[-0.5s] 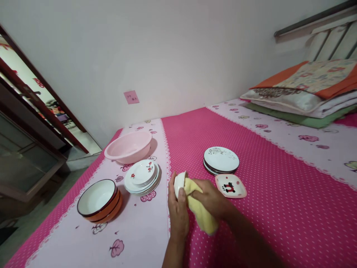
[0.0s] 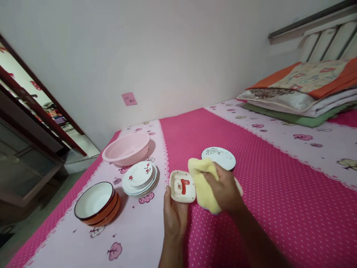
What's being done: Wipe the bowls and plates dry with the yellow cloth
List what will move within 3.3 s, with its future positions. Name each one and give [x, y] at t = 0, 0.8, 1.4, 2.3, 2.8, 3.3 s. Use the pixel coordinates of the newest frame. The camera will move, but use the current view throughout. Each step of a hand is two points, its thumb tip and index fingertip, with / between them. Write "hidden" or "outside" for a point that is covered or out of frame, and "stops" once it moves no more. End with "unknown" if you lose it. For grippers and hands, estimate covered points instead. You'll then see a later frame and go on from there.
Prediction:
yellow cloth: [205, 184] [196, 192] [194, 179] [169, 202] [179, 198] [180, 220]
small square dish with red-scarf bear: [183, 187] [182, 190] [195, 206] hidden hidden [210, 187]
left hand: [168, 184]/[176, 174] [167, 183]/[180, 178] [187, 188]/[189, 187] unknown
right hand: [204, 172]/[200, 169] [204, 194]/[202, 198] [193, 181]/[186, 180] [176, 214]/[167, 214] [191, 208]/[181, 206] [182, 228]/[180, 222]

